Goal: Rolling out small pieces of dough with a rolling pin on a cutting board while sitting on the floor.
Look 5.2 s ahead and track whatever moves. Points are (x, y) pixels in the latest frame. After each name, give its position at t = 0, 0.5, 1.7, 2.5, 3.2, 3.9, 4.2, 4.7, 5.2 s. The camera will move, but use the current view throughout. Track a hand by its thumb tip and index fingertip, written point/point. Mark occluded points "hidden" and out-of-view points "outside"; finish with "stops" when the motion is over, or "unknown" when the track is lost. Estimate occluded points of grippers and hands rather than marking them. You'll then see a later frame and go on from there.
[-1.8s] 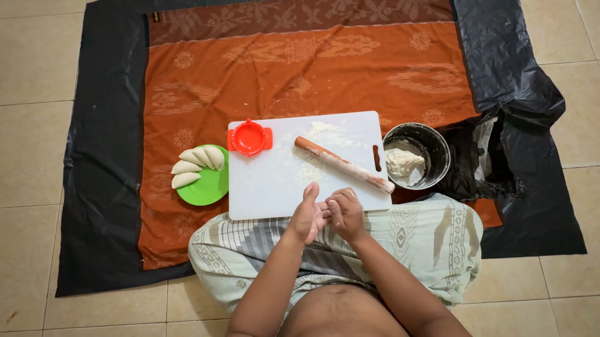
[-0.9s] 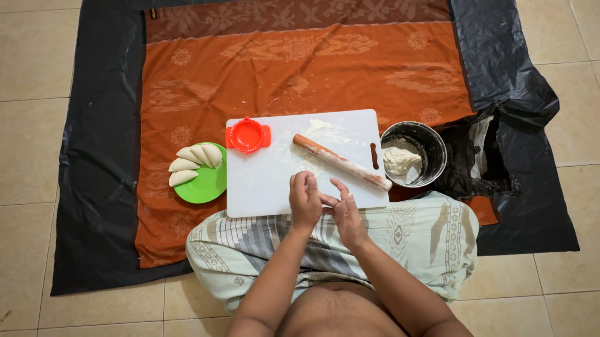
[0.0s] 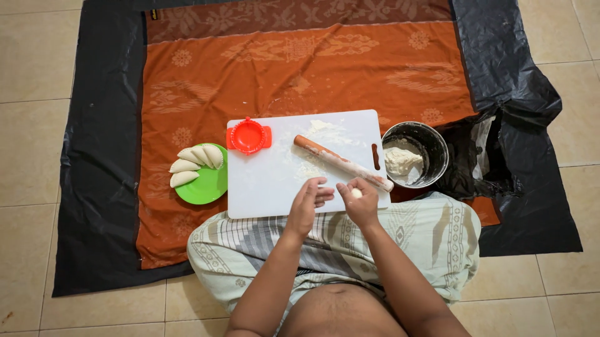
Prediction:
small white dough ball: (356, 193) (323, 195) (336, 190) (323, 188) (311, 187) hidden hidden hidden hidden
left hand: (313, 180)/(326, 180) (331, 187)/(324, 172) (339, 196)/(332, 179) (326, 188)/(333, 179) (315, 184)/(316, 177) (317, 190)/(317, 178) (316, 197)/(320, 188) (315, 183)/(321, 192) (309, 198)/(319, 184)
right hand: (337, 183)/(347, 192) (340, 201)/(331, 178) (353, 182)/(340, 175) (336, 186)/(333, 194) (344, 201)/(328, 176) (335, 187)/(326, 196) (352, 179)/(342, 207) (349, 211)/(330, 198) (334, 215)/(332, 200)

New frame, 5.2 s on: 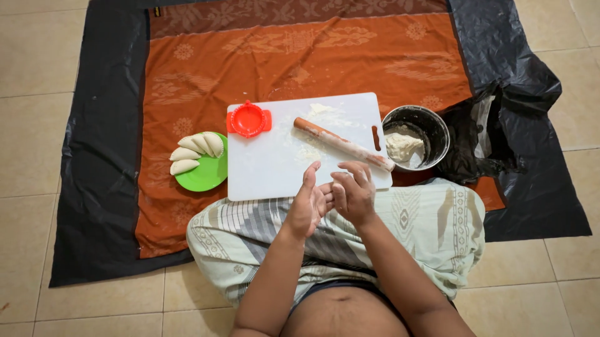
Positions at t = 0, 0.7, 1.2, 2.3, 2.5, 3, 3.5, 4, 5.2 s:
small white dough ball: hidden (320, 174) (331, 183) (314, 164) (312, 161) (350, 167) (312, 148) hidden (313, 162)
left hand: (309, 171)/(320, 162) (328, 177)/(319, 159) (317, 164)/(326, 161) (302, 143)/(309, 150) (307, 143)/(317, 154) (326, 151)/(327, 150) (318, 145)/(316, 135) (315, 139)/(317, 140) (310, 144)/(318, 157)
right hand: (335, 188)/(332, 176) (346, 184)/(337, 160) (339, 190)/(329, 170) (333, 177)/(319, 153) (334, 175)/(321, 156) (325, 161)/(340, 172) (346, 157)/(328, 143) (327, 160)/(316, 154) (342, 160)/(329, 153)

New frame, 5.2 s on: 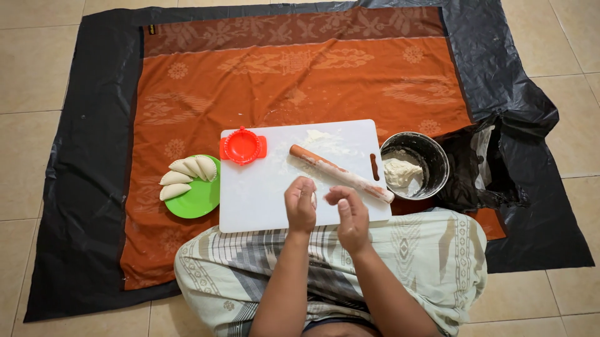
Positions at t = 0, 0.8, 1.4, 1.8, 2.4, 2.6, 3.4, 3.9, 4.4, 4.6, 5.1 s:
small white dough ball: (312, 198) (361, 199) (308, 201) (316, 196) (328, 187) (333, 190) (351, 200) (307, 191) (312, 204) (319, 203) (335, 199)
left hand: (310, 180)/(317, 192) (332, 192)/(331, 182) (305, 181)/(311, 196) (324, 185)/(324, 176) (339, 191)/(333, 175) (308, 176)/(315, 178) (306, 188)/(322, 183) (313, 189)/(308, 179) (306, 183)/(316, 206) (325, 192)/(319, 182) (337, 198)/(333, 185)
right hand: (343, 200)/(329, 190) (353, 182)/(349, 200) (339, 205)/(324, 195) (339, 192)/(336, 194) (358, 187)/(342, 170) (355, 200)/(326, 175) (327, 195)/(342, 198) (339, 202)/(326, 182) (326, 209)/(317, 196) (332, 192)/(325, 194) (353, 186)/(336, 179)

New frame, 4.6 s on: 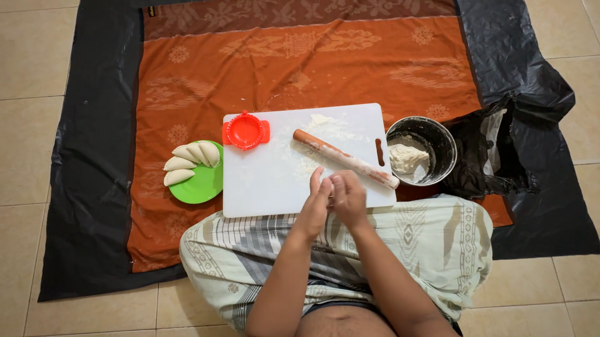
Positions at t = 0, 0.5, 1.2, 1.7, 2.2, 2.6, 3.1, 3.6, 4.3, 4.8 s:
small white dough ball: (322, 189) (339, 185) (326, 191) (317, 190) (308, 188) (328, 187) (349, 186) (348, 188) (347, 191) hidden
left hand: (329, 177)/(323, 168) (340, 183)/(337, 170) (317, 169)/(327, 173) (334, 180)/(333, 170) (320, 171)/(324, 192) (339, 175)/(332, 167) (340, 181)/(337, 172) (324, 170)/(329, 190) (321, 179)/(321, 170) (301, 176)/(305, 186)
right hand: (336, 178)/(329, 180) (357, 172)/(340, 164) (338, 197)/(325, 178) (361, 171)/(351, 191) (351, 188)/(334, 177) (344, 178)/(333, 182) (359, 171)/(347, 172) (354, 187)/(338, 177) (355, 175)/(348, 175) (341, 195)/(322, 179)

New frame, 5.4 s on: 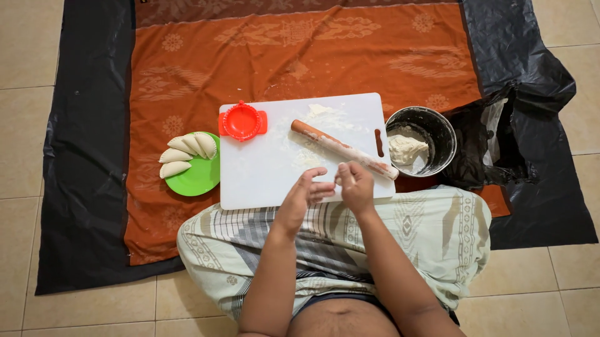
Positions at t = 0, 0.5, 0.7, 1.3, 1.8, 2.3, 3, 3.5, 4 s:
small white dough ball: hidden (327, 172) (302, 176) hidden hidden hidden (310, 171) (320, 187) (358, 179)
left hand: (307, 170)/(327, 170) (314, 170)/(324, 159) (284, 162)/(311, 170) (324, 175)/(335, 173) (316, 165)/(319, 155) (317, 164)/(318, 156) (317, 163)/(313, 150) (306, 163)/(313, 160) (316, 170)/(318, 162)
right hand: (340, 165)/(335, 177) (350, 165)/(335, 154) (343, 179)/(328, 164) (349, 170)/(346, 190) (346, 183)/(330, 158) (332, 186)/(319, 176) (345, 194)/(331, 162) (335, 188)/(318, 169) (336, 170)/(355, 177)

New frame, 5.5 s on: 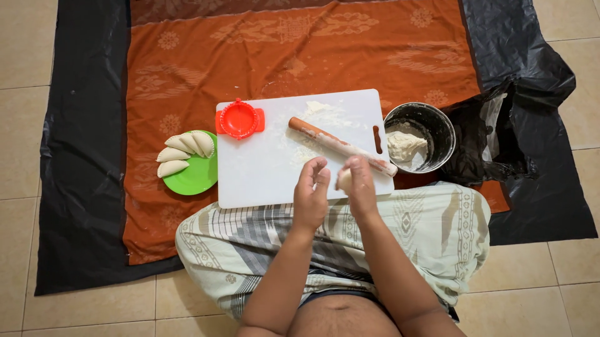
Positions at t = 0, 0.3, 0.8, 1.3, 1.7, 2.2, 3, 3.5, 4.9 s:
small white dough ball: (345, 180) (347, 180) (351, 180) (355, 180) (303, 170) (307, 171) (313, 172) (318, 181) hidden
left hand: (326, 170)/(325, 159) (302, 161)/(304, 157) (316, 162)/(315, 154) (319, 170)/(321, 161) (310, 159)/(310, 156) (318, 161)/(317, 159) (323, 168)/(314, 156) (305, 163)/(324, 167) (252, 169)/(263, 167)
right hand: (356, 157)/(346, 166) (343, 188)/(324, 159) (330, 180)/(320, 179) (336, 170)/(348, 182) (342, 186)/(326, 158) (324, 187)/(315, 176) (345, 183)/(327, 160) (315, 205)/(307, 185) (285, 172)/(287, 155)

